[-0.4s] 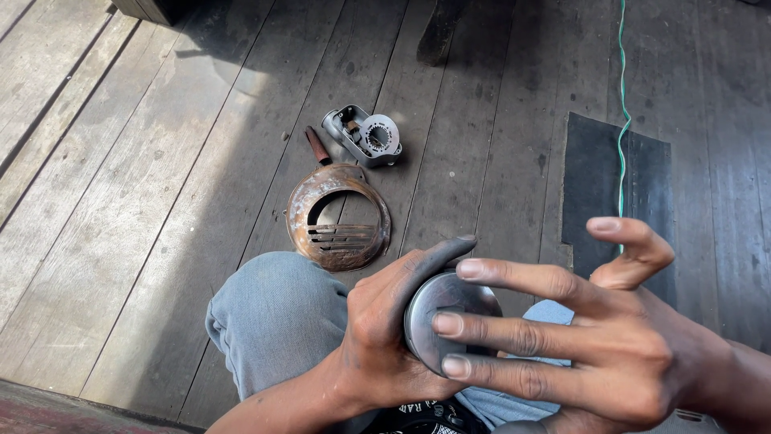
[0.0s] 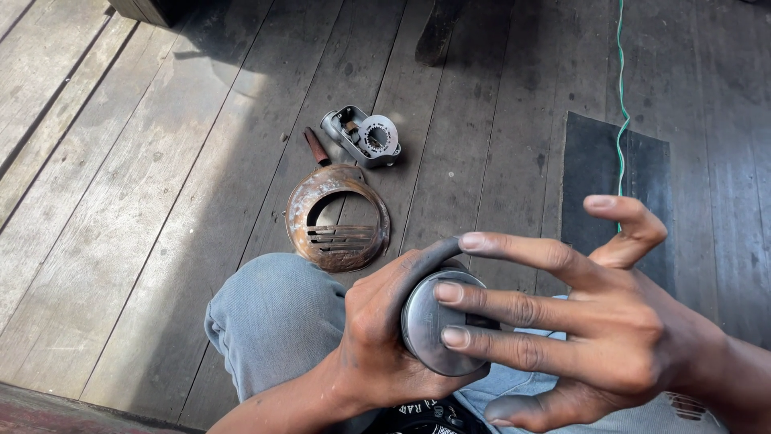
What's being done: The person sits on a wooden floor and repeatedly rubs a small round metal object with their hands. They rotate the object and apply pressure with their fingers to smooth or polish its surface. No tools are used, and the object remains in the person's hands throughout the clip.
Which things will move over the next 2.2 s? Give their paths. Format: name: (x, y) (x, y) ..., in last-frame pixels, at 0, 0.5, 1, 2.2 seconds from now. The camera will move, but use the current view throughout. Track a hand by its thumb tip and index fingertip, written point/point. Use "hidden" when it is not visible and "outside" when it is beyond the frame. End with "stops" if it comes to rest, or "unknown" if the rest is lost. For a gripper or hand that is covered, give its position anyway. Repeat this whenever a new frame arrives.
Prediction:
left hand: (492, 346)/(453, 247) (490, 327)/(457, 246) (505, 349)/(460, 245) (495, 341)/(461, 247)
right hand: (496, 425)/(446, 338) outside/(447, 357) (492, 413)/(451, 329) (499, 431)/(450, 346)

